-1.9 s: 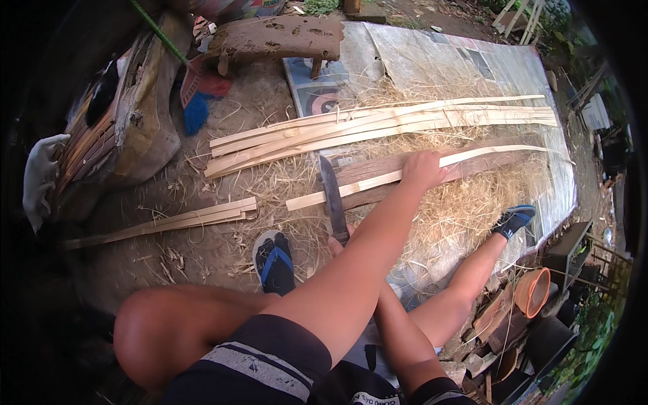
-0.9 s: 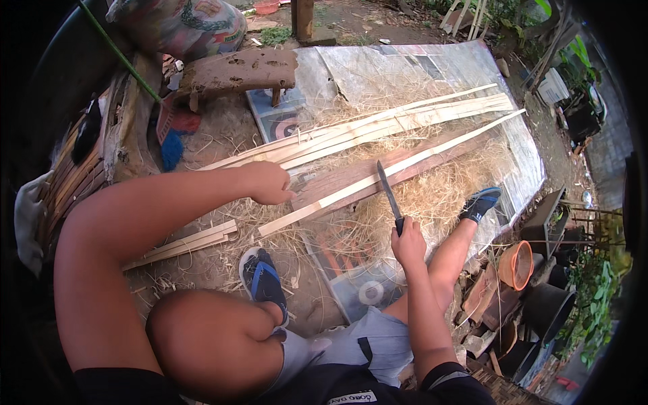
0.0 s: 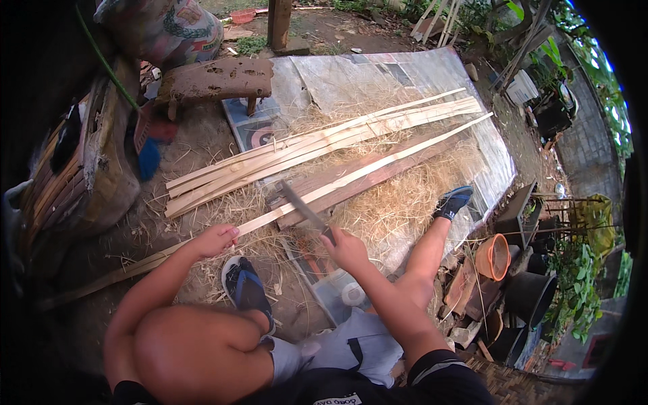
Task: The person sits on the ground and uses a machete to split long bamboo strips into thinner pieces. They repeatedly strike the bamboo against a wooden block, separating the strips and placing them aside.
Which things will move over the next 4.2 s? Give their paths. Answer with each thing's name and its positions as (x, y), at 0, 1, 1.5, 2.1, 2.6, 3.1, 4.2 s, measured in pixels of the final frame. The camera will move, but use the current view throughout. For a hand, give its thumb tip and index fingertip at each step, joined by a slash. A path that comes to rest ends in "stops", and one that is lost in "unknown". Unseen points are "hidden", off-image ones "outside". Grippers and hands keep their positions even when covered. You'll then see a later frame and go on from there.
machete with black handle: (308, 213) (271, 239) (281, 231) (332, 203) (326, 205) (394, 189) (328, 205)
long pale bamboo strip: (354, 176) (334, 191) (338, 189) (326, 193) (323, 194) stops
left hand: (236, 231)/(234, 245) (245, 237)/(236, 239) (238, 240)/(233, 254) (222, 238)/(217, 254) (223, 237)/(221, 247) (235, 236)/(226, 240) (232, 236)/(226, 251)
right hand: (345, 223)/(354, 219) (303, 257)/(314, 246) (314, 242)/(325, 235) (334, 231)/(344, 223) (339, 234)/(348, 226) (381, 208)/(390, 213) (329, 234)/(339, 227)

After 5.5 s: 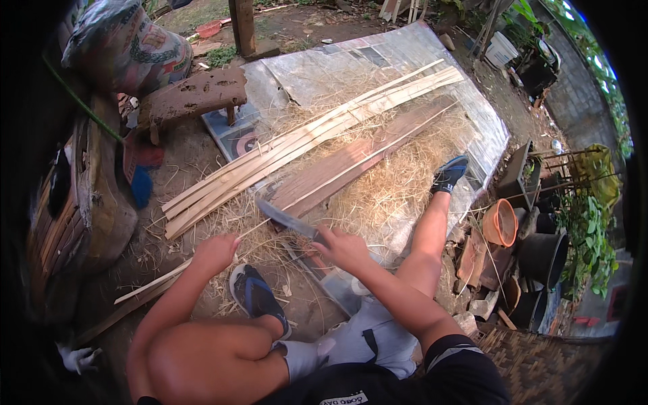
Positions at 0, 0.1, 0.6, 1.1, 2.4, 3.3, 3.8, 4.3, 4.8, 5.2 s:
machete with black handle: (291, 223) (345, 182) (328, 188) (330, 186) (311, 212) (371, 170) (278, 238) (354, 179) (373, 177) (274, 241)
long pale bamboo strip: (294, 204) (293, 202) (292, 198) (292, 200) (282, 212) (283, 208) (278, 214) (278, 211) (269, 219) (271, 225)
left hand: (238, 240)/(230, 243) (232, 242)/(225, 246) (228, 247)/(222, 254) (227, 249)/(222, 264) (237, 247)/(233, 248) (230, 244)/(227, 258) (225, 248)/(219, 264) (209, 254)/(209, 265) (211, 249)/(212, 256) (246, 245)/(236, 250)
right hand: (321, 236)/(329, 219) (352, 208)/(363, 196) (342, 215)/(351, 209) (335, 218)/(344, 207) (343, 219)/(351, 210) (365, 194)/(374, 195) (323, 227)/(333, 214) (353, 206)/(362, 199) (375, 198)/(384, 198) (310, 250)/(317, 236)

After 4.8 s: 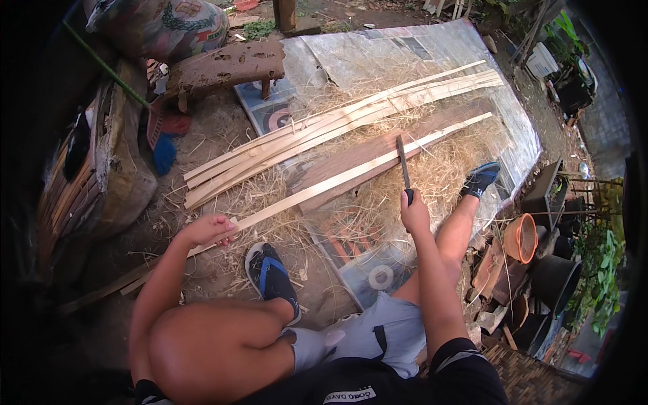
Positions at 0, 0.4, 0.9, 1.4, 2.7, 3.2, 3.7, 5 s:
machete with black handle: (405, 170) (297, 223) (415, 170) (406, 167) (399, 173) (339, 194) (356, 181) (397, 171)
long pale bamboo strip: (294, 199) (295, 206) (302, 202) (304, 196) (293, 202) (281, 211) (287, 208) (282, 208)
left hand: (230, 225)/(230, 232) (267, 225)/(256, 228) (257, 228)/(249, 229) (257, 226)/(250, 232) (247, 224)/(242, 241) (265, 224)/(255, 225) (262, 224)/(252, 232) (237, 230)/(231, 247)
right hand: (405, 192)/(413, 193) (333, 237)/(342, 224) (407, 194)/(414, 195) (396, 196)/(404, 194) (388, 201)/(397, 197) (365, 216)/(375, 207) (358, 215)/(369, 204) (386, 202)/(395, 195)

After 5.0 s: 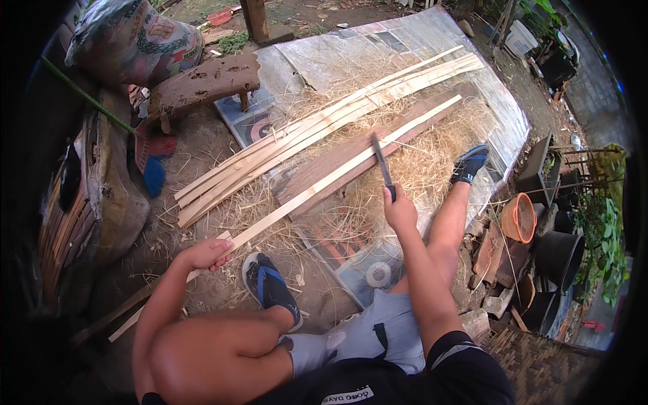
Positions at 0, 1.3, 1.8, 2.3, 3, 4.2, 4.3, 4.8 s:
machete with black handle: (384, 167) (378, 169) (378, 170) (378, 170) (395, 153) (363, 161) (351, 169) (320, 199)
long pale bamboo strip: (273, 217) (277, 217) (282, 211) (285, 207) (274, 219) (265, 223) (266, 223) (259, 225)
left hand: (232, 243)/(227, 259) (270, 204)/(265, 209) (276, 207)/(271, 206) (283, 211)/(275, 207) (252, 244)/(244, 255) (255, 233)/(252, 250) (254, 232)/(251, 250) (233, 240)/(228, 261)
right hand: (376, 199)/(384, 192) (380, 194)/(386, 191) (379, 194)/(384, 192) (379, 196)/(386, 193) (390, 179)/(401, 184) (366, 191)/(378, 189) (356, 199)/(368, 197) (354, 205)/(365, 201)

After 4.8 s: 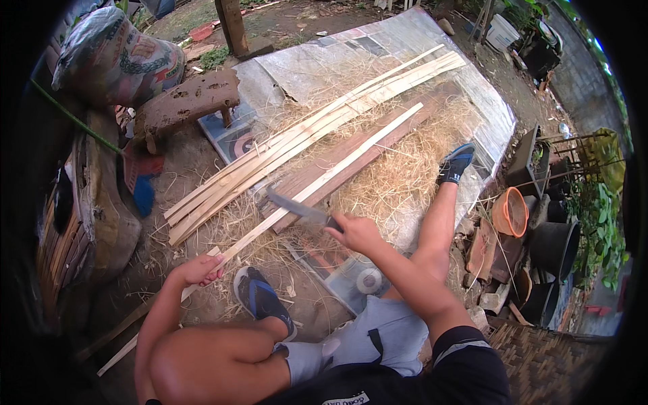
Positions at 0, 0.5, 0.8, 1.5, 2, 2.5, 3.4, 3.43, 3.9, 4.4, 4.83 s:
machete with black handle: (304, 211) (376, 163) (302, 210) (328, 180) (336, 187) (329, 190) (306, 217) (327, 196) (377, 166) (303, 210) (407, 161)
long pale bamboo strip: (246, 240) (244, 242) (244, 239) (241, 243) (237, 248) (237, 247) (235, 251) (234, 251) (225, 254) (235, 256) (220, 262)
left hand: (221, 256)/(218, 277) (221, 259)/(223, 269) (242, 245)/(236, 248) (237, 247)/(232, 260) (224, 255)/(221, 275) (220, 257)/(217, 277) (215, 262)/(212, 281) (213, 265)/(210, 284) (198, 272)/(199, 289) (256, 243)/(246, 248) (220, 269)/(214, 280)
right hand: (338, 214)/(349, 210) (373, 189)/(383, 191) (333, 224)/(342, 214) (341, 207)/(352, 204) (341, 215)/(353, 212) (346, 211)/(357, 207) (338, 226)/(349, 216) (349, 215)/(360, 208) (381, 189)/(391, 191) (326, 228)/(339, 219) (399, 181)/(409, 186)

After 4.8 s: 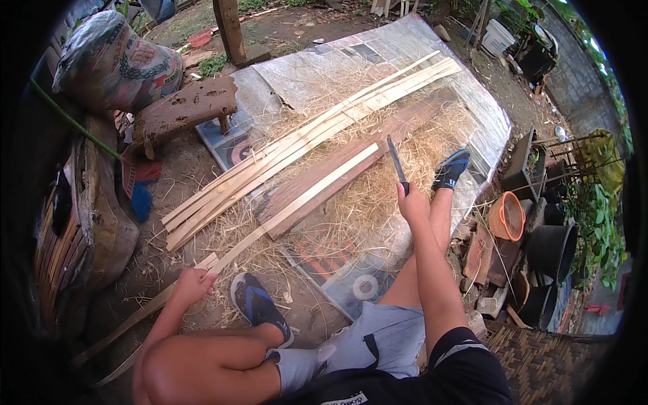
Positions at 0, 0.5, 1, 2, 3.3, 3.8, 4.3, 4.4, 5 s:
machete with black handle: (398, 166) (275, 242) (392, 170) (361, 170) (384, 180) (333, 192) (326, 208) (333, 203) (368, 190)
long pale bamboo strip: (215, 270) (220, 267) (223, 264) (226, 258) (204, 276) (212, 275) (212, 276) (216, 272) (209, 269)
left hand: (214, 277)/(209, 288) (255, 243)/(245, 246) (249, 246)/(244, 254) (248, 241)/(243, 252) (217, 264)/(215, 279) (254, 241)/(253, 255) (249, 245)/(248, 261) (249, 244)/(248, 259) (241, 243)/(231, 257)
right hand: (390, 186)/(400, 191) (302, 256)/(312, 242) (383, 193)/(393, 197) (351, 204)/(362, 201) (376, 208)/(385, 208) (337, 225)/(346, 215) (338, 240)/(344, 225) (339, 236)/(346, 222) (374, 216)/(381, 210)

